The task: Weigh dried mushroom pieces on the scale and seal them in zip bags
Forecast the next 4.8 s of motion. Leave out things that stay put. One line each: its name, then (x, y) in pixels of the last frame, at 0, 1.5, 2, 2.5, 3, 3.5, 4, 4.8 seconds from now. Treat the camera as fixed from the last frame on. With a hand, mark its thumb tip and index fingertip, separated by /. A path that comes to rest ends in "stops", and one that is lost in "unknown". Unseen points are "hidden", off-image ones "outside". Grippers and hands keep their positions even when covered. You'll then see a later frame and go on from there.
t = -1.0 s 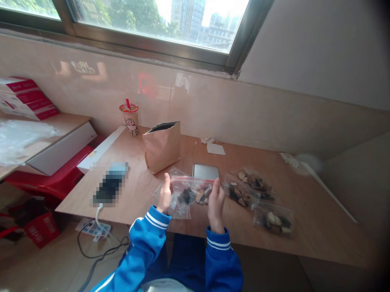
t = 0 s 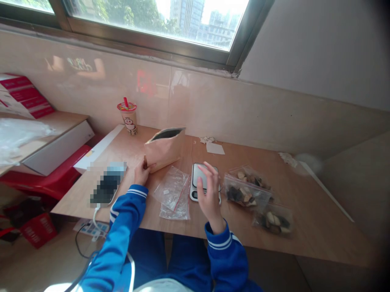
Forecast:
brown paper pouch with red label: (164, 148) (170, 167) (170, 162) (173, 164) (172, 162) stops
handful of dried mushroom pieces: hidden hidden hidden (219, 170) (207, 171) (207, 171) (204, 170) (209, 172)
right hand: (201, 179)/(199, 166) (164, 171)/(165, 170) (201, 152)/(193, 159) (231, 166)/(221, 170) (209, 168)/(205, 168) (210, 170)/(209, 166) (207, 175)/(203, 169) (200, 183)/(201, 176)

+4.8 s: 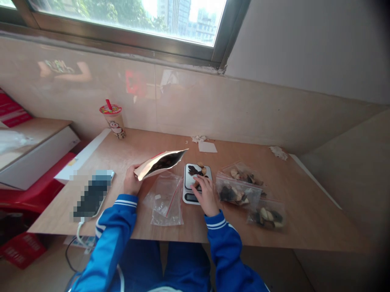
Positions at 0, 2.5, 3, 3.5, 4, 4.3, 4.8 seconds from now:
brown paper pouch with red label: (159, 163) (157, 176) (153, 172) (154, 165) (150, 151) (143, 148) (141, 147)
left hand: (142, 173)/(140, 167) (132, 170)/(126, 170) (138, 171)/(129, 167) (141, 172)/(136, 167) (143, 168)/(133, 164) (141, 166)/(130, 164) (140, 166)/(129, 164)

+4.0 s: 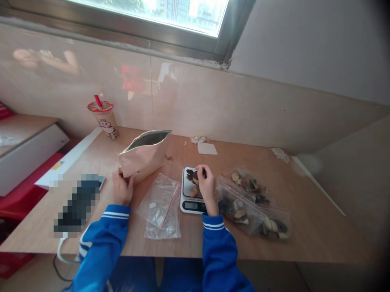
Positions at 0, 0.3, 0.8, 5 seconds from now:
brown paper pouch with red label: (144, 155) (137, 151) (134, 151) (129, 151)
left hand: (136, 174)/(126, 169) (135, 172)/(122, 169) (134, 171)/(122, 169) (125, 173)/(110, 175)
right hand: (199, 167)/(195, 170) (189, 180)/(188, 176) (204, 159)/(198, 161) (185, 158)/(185, 158)

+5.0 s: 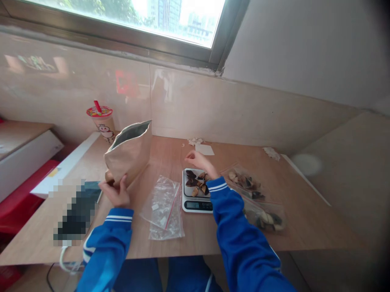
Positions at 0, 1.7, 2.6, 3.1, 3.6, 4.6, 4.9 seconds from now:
brown paper pouch with red label: (130, 154) (161, 181) (154, 178) (133, 154) stops
left hand: (127, 176)/(112, 179) (137, 191)/(127, 183) (135, 183)/(128, 176) (130, 175)/(120, 178) (134, 175)/(124, 179) (136, 177)/(113, 171) (136, 178)/(111, 171)

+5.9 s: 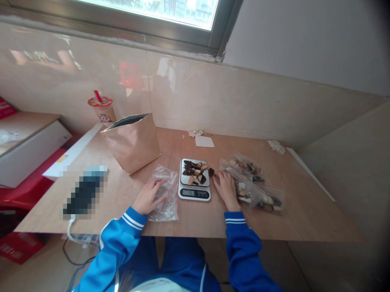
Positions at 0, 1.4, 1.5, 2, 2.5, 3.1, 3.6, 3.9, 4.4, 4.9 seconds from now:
clear zip bag with red seal: (162, 187) (153, 184) (152, 184) (155, 185) (159, 176) (167, 173) stops
handful of dried mushroom pieces: (194, 172) (194, 172) (194, 172) (194, 172) (194, 172) (192, 169) (192, 168) (191, 168) (185, 169) (167, 171)
left hand: (165, 195)/(166, 183) (149, 187)/(148, 185) (149, 187)/(147, 185) (152, 190)/(152, 193) (147, 174)/(149, 178) (156, 172)/(159, 174) stops
right hand: (215, 177)/(214, 175) (211, 172)/(209, 172) (209, 172)/(207, 172) (168, 192)/(168, 196) (211, 171)/(210, 163) (192, 173)/(194, 164) (193, 172)/(194, 165) (197, 170)/(196, 170) (187, 161)/(187, 163) (166, 160)/(162, 160)

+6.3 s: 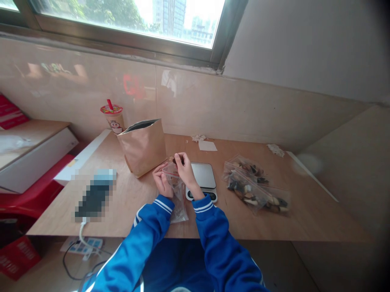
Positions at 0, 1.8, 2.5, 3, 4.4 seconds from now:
handful of dried mushroom pieces: (172, 169) hidden (170, 172) (167, 176) (172, 176)
right hand: (177, 154)/(176, 158) (176, 193)/(173, 192) (188, 169)/(183, 166) (211, 221)/(212, 209) (185, 180)/(183, 181)

